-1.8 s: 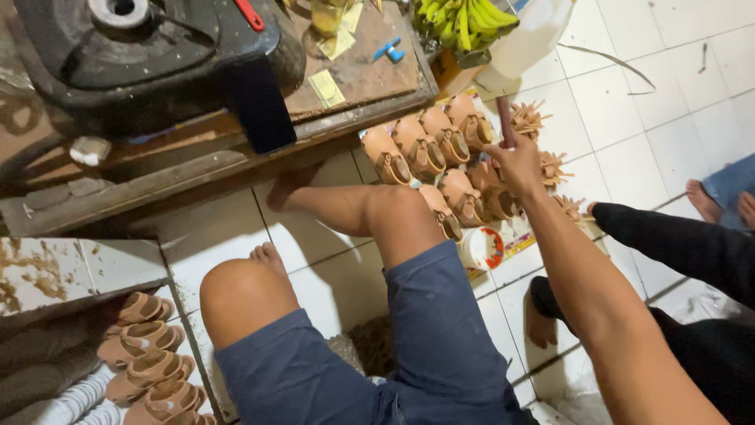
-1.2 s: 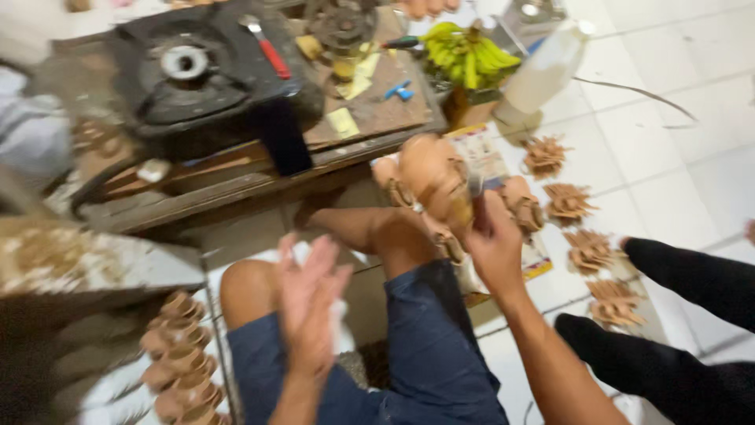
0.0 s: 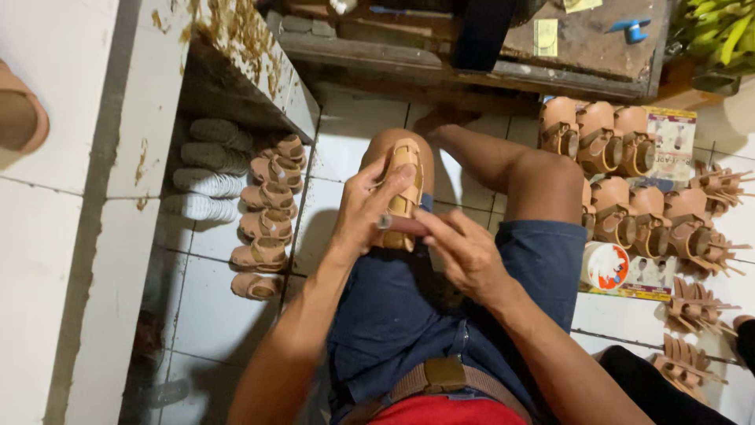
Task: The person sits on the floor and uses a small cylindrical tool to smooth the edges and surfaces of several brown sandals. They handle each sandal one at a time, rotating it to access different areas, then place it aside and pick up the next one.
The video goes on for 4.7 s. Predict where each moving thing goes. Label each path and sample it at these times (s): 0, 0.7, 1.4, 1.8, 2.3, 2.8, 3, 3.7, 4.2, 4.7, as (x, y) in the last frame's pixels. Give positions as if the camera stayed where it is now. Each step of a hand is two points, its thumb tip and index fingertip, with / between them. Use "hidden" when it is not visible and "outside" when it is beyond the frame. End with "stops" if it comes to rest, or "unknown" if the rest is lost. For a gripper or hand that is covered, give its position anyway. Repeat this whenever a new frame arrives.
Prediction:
reddish-brown cylindrical sanding tool: (407, 226) (419, 219) (438, 210) (437, 214) (445, 202) (409, 210) (435, 238) (423, 200) (454, 196) (420, 206)
tan strapped sandal: (401, 192) (407, 196) (404, 196) (402, 194) (403, 196) (407, 192) (401, 191) (397, 213) stops
left hand: (409, 171)/(414, 153) (413, 175)/(416, 156) (398, 164)/(411, 158) (397, 163)/(412, 162) (392, 164)/(409, 168) (400, 162)/(415, 164) (400, 163)/(407, 149) (416, 228)/(426, 184) (420, 227)/(428, 186) (421, 231)/(433, 188)
right hand: (442, 241)/(433, 213) (449, 242)/(447, 217) (451, 221)/(451, 193) (449, 223)/(448, 195) (447, 216)/(446, 190) (439, 230)/(438, 204) (454, 245)/(452, 218) (447, 210)/(440, 183) (463, 210)/(459, 183) (448, 215)/(444, 191)

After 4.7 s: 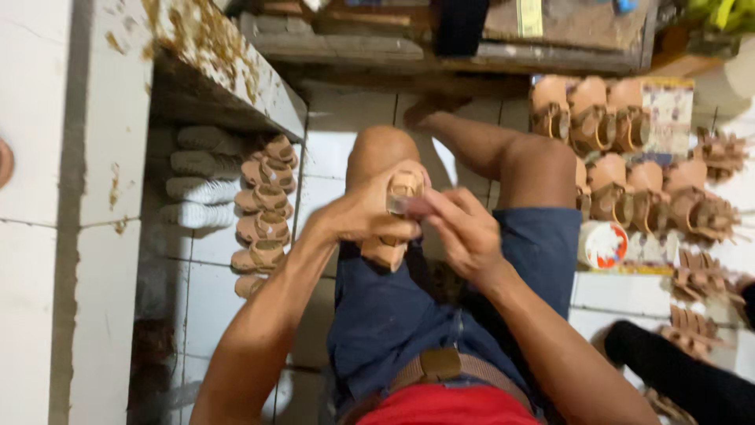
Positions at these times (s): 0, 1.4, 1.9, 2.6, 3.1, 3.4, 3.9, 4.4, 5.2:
reddish-brown cylindrical sanding tool: (414, 205) (449, 184) (414, 208) (414, 210) (426, 220) (468, 161) (470, 181) (465, 233) (462, 240)
tan strapped sandal: (395, 218) (391, 187) (404, 206) (404, 220) (402, 205) (456, 254) (402, 209) (399, 210) (399, 216)
left hand: (416, 232)/(426, 187) (412, 219)/(412, 155) (416, 238)/(421, 177) (413, 238)/(419, 185) (417, 235)/(422, 175) (466, 272)/(479, 207) (394, 182)/(408, 176) (389, 178)/(411, 183) (384, 185)/(411, 186)
right hand: (444, 213)/(438, 189) (452, 199)/(448, 171) (447, 220)/(441, 195) (448, 223)/(442, 198) (445, 229)/(442, 204) (478, 210)/(471, 181) (475, 210)/(478, 180) (466, 245)/(464, 224) (468, 245)/(467, 221)

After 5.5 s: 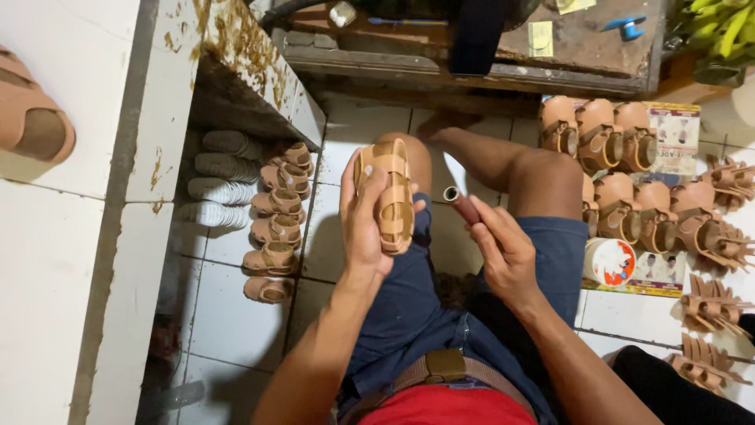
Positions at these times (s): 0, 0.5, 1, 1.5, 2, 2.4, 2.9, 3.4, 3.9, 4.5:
reddish-brown cylindrical sanding tool: (464, 207) (443, 213) (436, 227) (407, 207) (440, 204) (456, 205) (454, 187) (427, 185) (492, 198) (521, 279)
tan strapped sandal: (389, 195) (397, 194) (401, 198) (403, 204) (400, 207) (401, 209) (401, 212) (401, 214) (442, 241) (465, 216)
left hand: (380, 172)/(375, 151) (387, 168)/(367, 143) (394, 171)/(376, 143) (397, 174)/(383, 144) (400, 180)/(387, 148) (402, 184)/(386, 150) (395, 182)/(387, 153) (400, 184)/(390, 152) (439, 218)/(436, 179) (326, 195)/(400, 204)
right hand: (473, 227)/(471, 200) (454, 226)/(444, 202) (448, 237)/(442, 213) (442, 223)/(433, 199) (450, 217)/(442, 192) (465, 215)/(460, 191) (462, 202)/(458, 176) (452, 202)/(449, 177) (489, 222)/(478, 222) (455, 257)/(465, 225)

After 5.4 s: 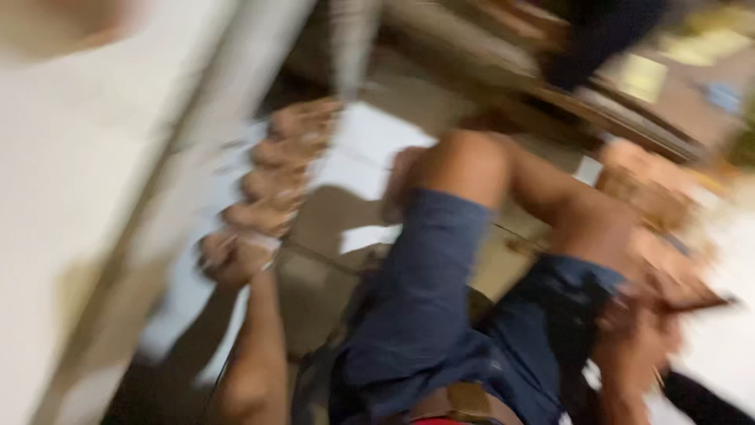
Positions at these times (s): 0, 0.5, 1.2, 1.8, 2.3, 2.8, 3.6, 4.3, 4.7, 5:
reddish-brown cylindrical sanding tool: (696, 303) (653, 299) (569, 223) (574, 223) (576, 232) outside (629, 304) (514, 231) (509, 235) (500, 238)
tan strapped sandal: (230, 254) (260, 228) (241, 236) stops
tan strapped sandal: (681, 198) (681, 198) (681, 198) (681, 198) (681, 198) (681, 198) (501, 193) (432, 185) (436, 186) (437, 188)
left hand: (225, 225)/(208, 232) (268, 212)/(259, 212) outside outside unknown
right hand: (641, 290)/(642, 274) (618, 288)/(622, 270) (542, 229)/(544, 213) (547, 229)/(547, 213) (558, 237)/(564, 219) (733, 221)/(739, 219) (609, 291)/(645, 253) (517, 264)/(527, 232) (508, 255)/(517, 228) (508, 253)/(517, 227)

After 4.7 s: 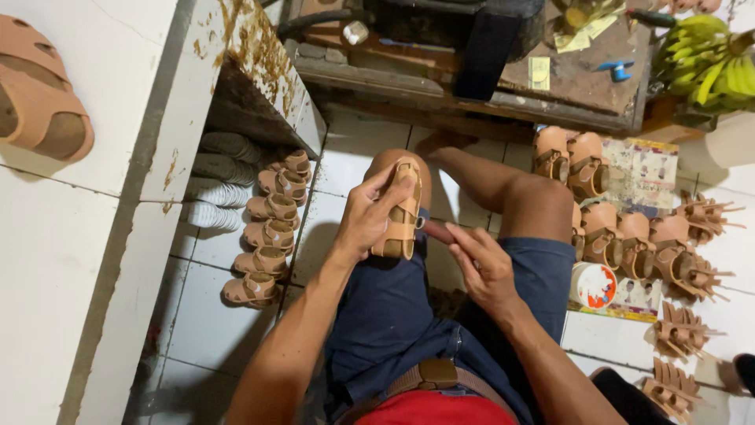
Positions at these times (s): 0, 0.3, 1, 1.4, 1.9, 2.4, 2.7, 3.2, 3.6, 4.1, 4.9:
reddish-brown cylindrical sanding tool: (439, 231) (433, 236) (420, 235) (426, 246) (445, 227) (441, 208) (447, 229) (436, 211) (448, 215) (423, 211) (454, 198)
tan strapped sandal: (399, 208) (401, 210) (406, 210) (404, 213) (405, 215) (407, 218) (399, 214) (392, 224) (395, 228) (399, 231) (405, 190)
left hand: (409, 183)/(413, 167) (409, 185)/(417, 171) (418, 186)/(422, 169) (420, 188)/(419, 163) (411, 182)/(420, 171) (413, 184)/(421, 170) (408, 184)/(413, 168) (422, 241)/(430, 184) (420, 244)/(433, 194) (421, 243)/(436, 194) (431, 228)/(438, 159)
right hand: (445, 249)/(441, 224) (445, 248)/(441, 224) (443, 253)/(441, 231) (445, 258)/(443, 234) (452, 237)/(452, 213) (447, 229)/(449, 206) (459, 244)/(458, 221) (449, 232)/(448, 207) (457, 230)/(457, 206) (452, 234)/(452, 210) (463, 221)/(462, 193)

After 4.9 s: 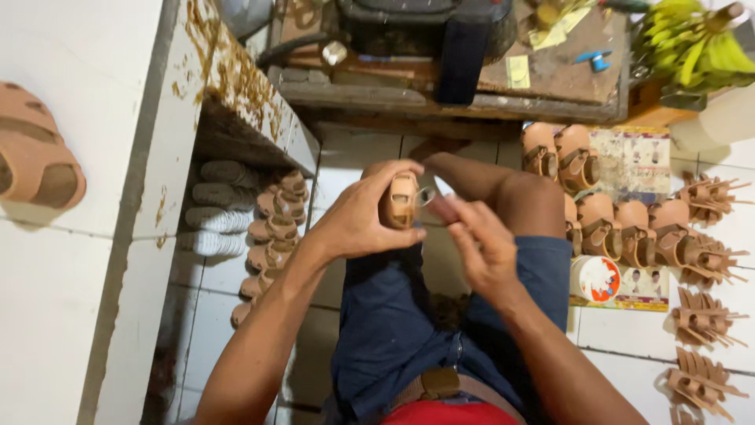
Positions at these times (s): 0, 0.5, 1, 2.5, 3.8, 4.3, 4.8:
reddish-brown cylindrical sanding tool: (441, 207) (406, 221) (425, 218) (418, 220) (469, 214) (459, 261) (426, 271)
tan strapped sandal: (400, 201) (403, 206) (396, 208) (401, 228) (407, 236) stops
left hand: (419, 238)/(418, 171) (415, 240)/(415, 180) (414, 242)/(413, 182) (410, 250)/(417, 200) (401, 207)/(414, 202) (394, 201)/(404, 203) (395, 204)/(408, 205)
right hand: (452, 228)/(448, 201) (438, 230)/(434, 206) (435, 230)/(431, 206) (442, 237)/(437, 213) (474, 240)/(473, 212) (461, 271)/(460, 248) (454, 276)/(450, 255)

